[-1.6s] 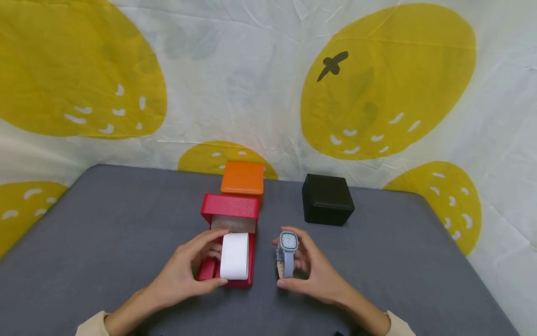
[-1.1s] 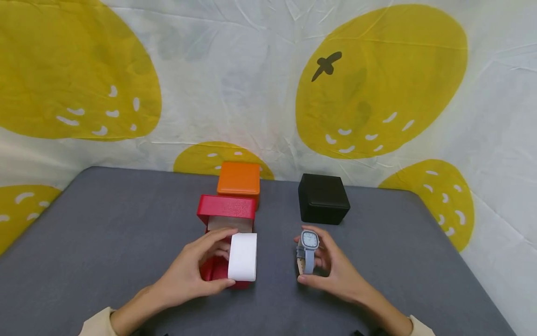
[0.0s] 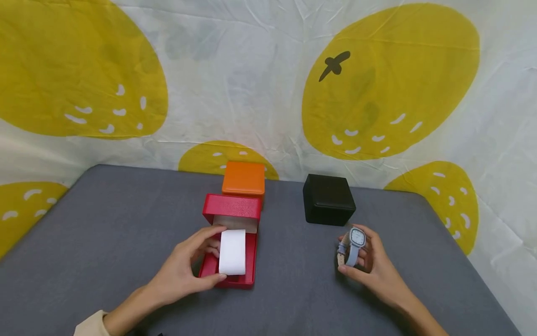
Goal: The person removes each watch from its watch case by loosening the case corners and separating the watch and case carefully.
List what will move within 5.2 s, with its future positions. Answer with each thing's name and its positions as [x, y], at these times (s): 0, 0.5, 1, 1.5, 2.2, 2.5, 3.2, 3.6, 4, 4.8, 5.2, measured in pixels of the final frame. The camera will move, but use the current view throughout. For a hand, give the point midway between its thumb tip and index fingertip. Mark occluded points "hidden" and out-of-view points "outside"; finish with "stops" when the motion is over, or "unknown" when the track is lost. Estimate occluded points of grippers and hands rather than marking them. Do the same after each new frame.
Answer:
light blue wristwatch: [355, 245] [361, 244] [364, 245] [362, 250] [356, 260] [358, 262] [355, 275] stops
right hand: [354, 247] [362, 246] [364, 246] [362, 252] [358, 264] [360, 267] [364, 265] [333, 270] [306, 272] [257, 278] [257, 277]

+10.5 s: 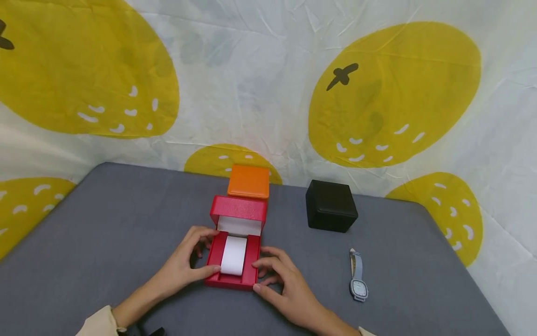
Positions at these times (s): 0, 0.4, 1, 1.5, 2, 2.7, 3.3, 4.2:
white watch cushion: [234, 255] [233, 255] [233, 255] [233, 255] [233, 255] [234, 255] [232, 254] [198, 239]
red watch case: [237, 241] [237, 241] [237, 241] [237, 241] [237, 241] [237, 240] [235, 239] [197, 225]
left hand: [223, 251] [223, 251] [223, 250] [224, 256] [224, 261] [228, 263] [227, 261] [192, 247]
right hand: [259, 278] [257, 277] [257, 277] [258, 277] [258, 277] [257, 278] [253, 275] [218, 258]

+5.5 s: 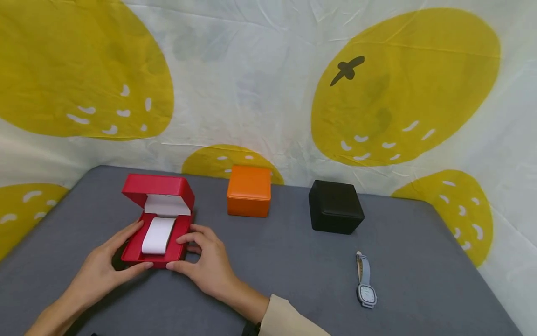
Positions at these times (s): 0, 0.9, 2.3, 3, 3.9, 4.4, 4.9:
left hand: [150, 243] [142, 241] [131, 235] [190, 234] [228, 205] [227, 200] [235, 204]
right hand: [176, 253] [169, 250] [215, 228] [247, 218] [271, 203] [274, 202] [273, 206]

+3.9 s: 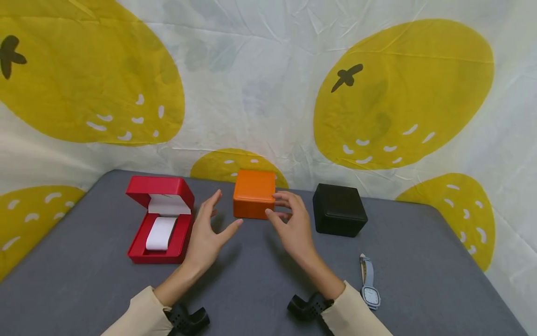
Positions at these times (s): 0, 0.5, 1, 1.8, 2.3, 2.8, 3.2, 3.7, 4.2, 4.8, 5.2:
left hand: [233, 205] [233, 201] [241, 205] [245, 204] [243, 206] [244, 205] [242, 207] stops

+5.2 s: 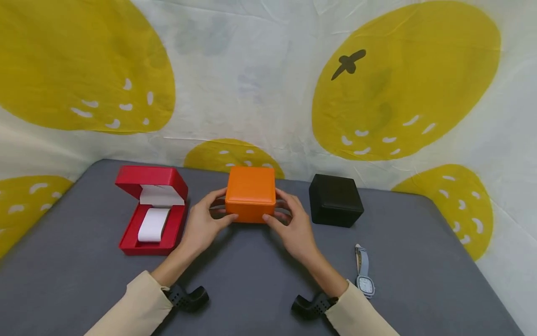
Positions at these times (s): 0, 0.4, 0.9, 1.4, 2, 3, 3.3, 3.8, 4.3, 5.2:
orange watch case: [251, 194] [252, 205] [246, 220] [244, 241] [245, 247] stops
left hand: [239, 203] [238, 216] [234, 236] [232, 257] [228, 269] [233, 248] stops
right hand: [276, 203] [277, 215] [272, 233] [270, 252] [271, 263] [276, 253] [273, 253] [272, 253] [272, 251] [275, 244]

